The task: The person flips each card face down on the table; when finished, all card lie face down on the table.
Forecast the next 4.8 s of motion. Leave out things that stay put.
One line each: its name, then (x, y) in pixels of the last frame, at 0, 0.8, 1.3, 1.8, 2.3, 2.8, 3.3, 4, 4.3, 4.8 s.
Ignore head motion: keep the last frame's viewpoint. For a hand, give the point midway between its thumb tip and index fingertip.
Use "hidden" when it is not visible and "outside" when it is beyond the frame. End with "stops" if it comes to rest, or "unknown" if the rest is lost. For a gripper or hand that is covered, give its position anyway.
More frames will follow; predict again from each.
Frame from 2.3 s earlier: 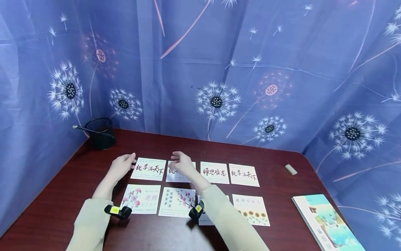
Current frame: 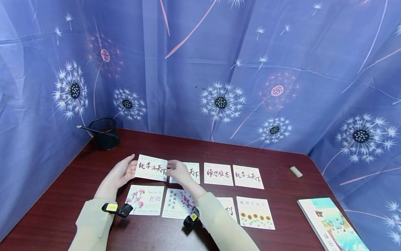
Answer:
white card with red calligraphy 桃李满天下: (152, 168) (150, 165) (153, 160) (154, 155) (154, 159) (156, 163) stops
left hand: (140, 159) (140, 154) (144, 149) (145, 146) (147, 149) (147, 155) (146, 155) (146, 154) (155, 157) (170, 157)
right hand: (168, 167) (153, 159) (153, 152) (156, 150) (167, 157) (169, 161) (170, 160) (173, 159) (183, 159) (199, 165)

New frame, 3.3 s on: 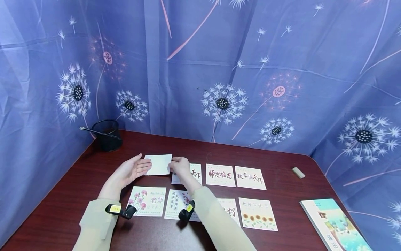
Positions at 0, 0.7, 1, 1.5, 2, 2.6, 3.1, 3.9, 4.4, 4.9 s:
white card with red calligraphy 桃李满天下: (187, 174) (187, 174) (187, 174) (187, 174) (187, 173) (186, 173) (187, 172) (188, 171) (188, 171) (189, 161)
left hand: (148, 157) (149, 155) (158, 158) (172, 158) (172, 158) (171, 157) (174, 160) (176, 161) (177, 160) (180, 151)
right hand: (172, 161) (175, 160) (185, 160) (201, 166) (203, 169) (202, 170) (202, 169) (188, 163) (186, 163) (187, 153)

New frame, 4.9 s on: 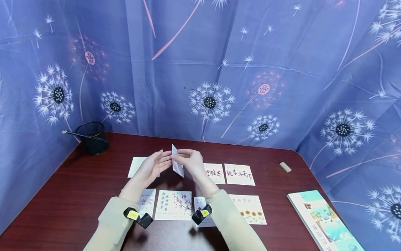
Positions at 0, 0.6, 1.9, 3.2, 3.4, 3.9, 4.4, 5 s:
left hand: (168, 151) (174, 150) (167, 161) (188, 167) (194, 164) (197, 160) (195, 158) (195, 157)
right hand: (176, 153) (183, 150) (191, 160) (210, 159) (217, 160) (225, 167) stops

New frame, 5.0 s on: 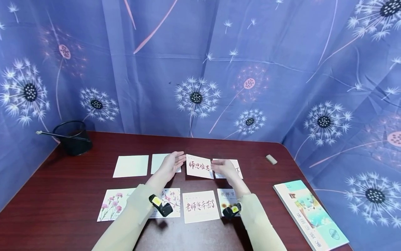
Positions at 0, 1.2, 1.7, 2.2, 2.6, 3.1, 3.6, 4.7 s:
white card with red calligraphy 师恩难忘: (199, 167) (200, 165) (200, 162) (202, 159) (205, 157) (205, 160) (199, 161) (198, 163)
left hand: (183, 153) (190, 158) (191, 155) (196, 151) (198, 150) (186, 153) (186, 158) (185, 158)
right hand: (213, 165) (205, 159) (200, 156) (203, 151) (210, 149) (217, 154) (211, 156) (215, 159)

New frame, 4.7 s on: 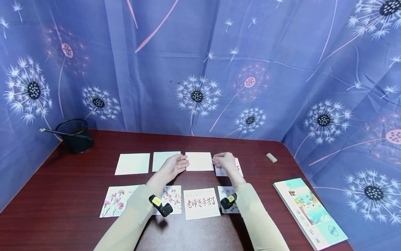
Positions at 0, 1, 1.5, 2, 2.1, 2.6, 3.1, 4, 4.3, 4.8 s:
left hand: (186, 156) (213, 159) (215, 159) (215, 159) (214, 159) (213, 158) (216, 159) (218, 160) (219, 158) (225, 153)
right hand: (216, 157) (240, 160) (244, 163) (244, 164) (243, 165) (243, 165) (242, 165) (227, 158) (227, 157) (230, 151)

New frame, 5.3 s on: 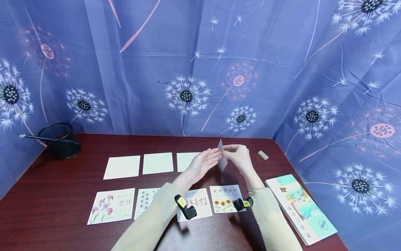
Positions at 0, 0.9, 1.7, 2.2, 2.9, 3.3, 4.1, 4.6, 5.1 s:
left hand: (217, 149) (208, 155) unknown
right hand: (224, 149) (233, 153) (233, 158) (236, 157) (224, 154) (194, 158) (135, 186) (133, 193) (134, 192)

